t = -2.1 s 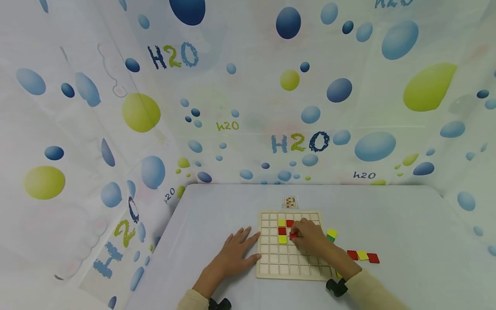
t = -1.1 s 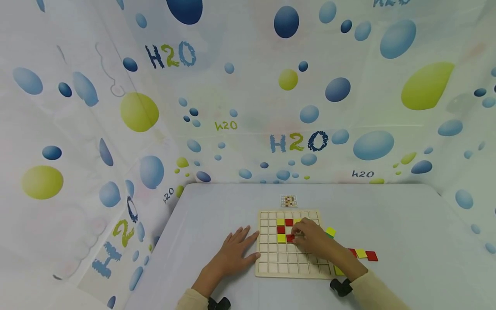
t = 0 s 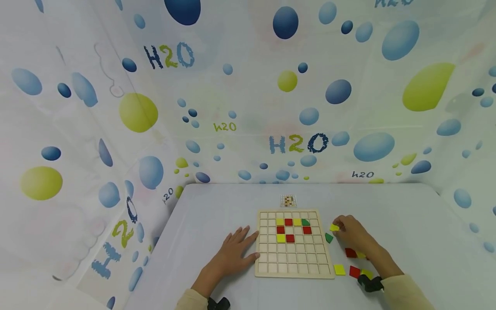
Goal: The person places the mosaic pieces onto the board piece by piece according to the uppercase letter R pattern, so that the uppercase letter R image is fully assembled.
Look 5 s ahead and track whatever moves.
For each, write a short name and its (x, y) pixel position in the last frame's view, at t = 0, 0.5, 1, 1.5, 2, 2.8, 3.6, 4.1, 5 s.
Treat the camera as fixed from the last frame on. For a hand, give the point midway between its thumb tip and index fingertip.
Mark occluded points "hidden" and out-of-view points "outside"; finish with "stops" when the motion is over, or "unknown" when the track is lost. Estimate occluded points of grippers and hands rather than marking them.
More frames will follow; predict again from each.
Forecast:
yellow square tile: (334, 228) (331, 228) (327, 226) (303, 233) (299, 238) stops
green quarter-circle tile: (329, 238) (329, 238) (329, 238) hidden hidden (328, 239) (332, 236) (334, 237) (311, 233)
right hand: (328, 229) (325, 229) (320, 226) (297, 234) (292, 241) (318, 235) (324, 237) (325, 239) (302, 240)

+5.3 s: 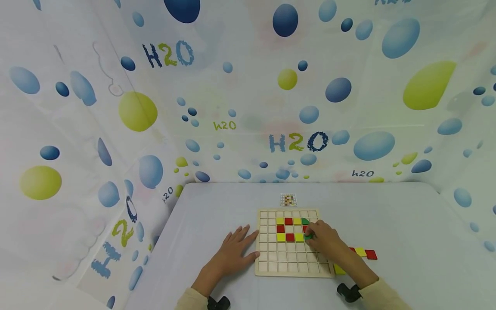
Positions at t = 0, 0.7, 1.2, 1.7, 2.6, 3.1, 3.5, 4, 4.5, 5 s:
red square tile: (371, 254) (371, 254) (371, 254) (371, 251) (370, 242) (348, 231) (305, 237) (283, 245) (281, 247) (280, 249)
right hand: (300, 240) (306, 239) (347, 243) (355, 251) (361, 243) (340, 234) (298, 238) (275, 249) (274, 250) (291, 250)

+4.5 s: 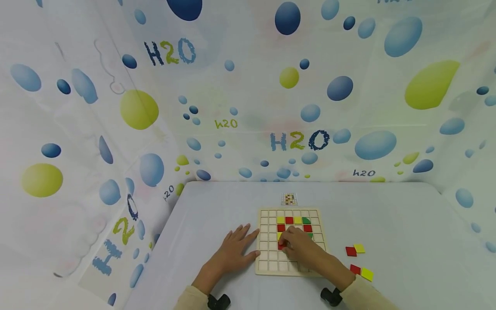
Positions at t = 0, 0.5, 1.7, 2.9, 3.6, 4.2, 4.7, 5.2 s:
yellow square tile: (360, 248) (360, 248) (358, 251) (328, 235) (292, 248) stops
right hand: (274, 249) (292, 249) (349, 251) (319, 237) (283, 251) (281, 252) (300, 250) (345, 265)

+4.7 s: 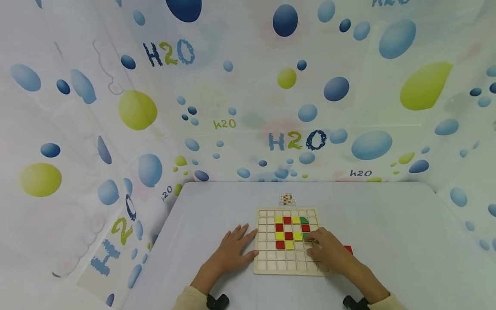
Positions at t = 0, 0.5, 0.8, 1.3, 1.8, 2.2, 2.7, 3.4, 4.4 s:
yellow square tile: (364, 273) (364, 273) (364, 275) (365, 260) (356, 245) (337, 234) (294, 244) (280, 255) (280, 255)
right hand: (300, 247) (343, 260) (348, 266) (357, 262) (349, 247) (329, 237) (288, 246) (273, 259) (333, 245)

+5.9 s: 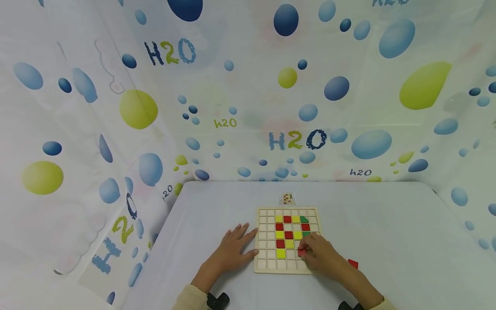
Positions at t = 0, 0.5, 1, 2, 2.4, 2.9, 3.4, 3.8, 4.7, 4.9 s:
red square tile: (353, 263) (353, 263) (353, 263) (355, 259) (347, 247) (324, 242) (287, 257) (281, 264) stops
right hand: (293, 254) (293, 258) (296, 257) (346, 260) (340, 250) (317, 245) (280, 260) (273, 268) (276, 267) (291, 263)

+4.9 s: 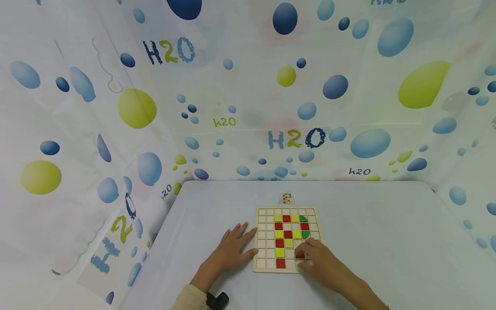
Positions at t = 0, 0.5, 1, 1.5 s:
right hand: (290, 262) (329, 261) (328, 265) unknown

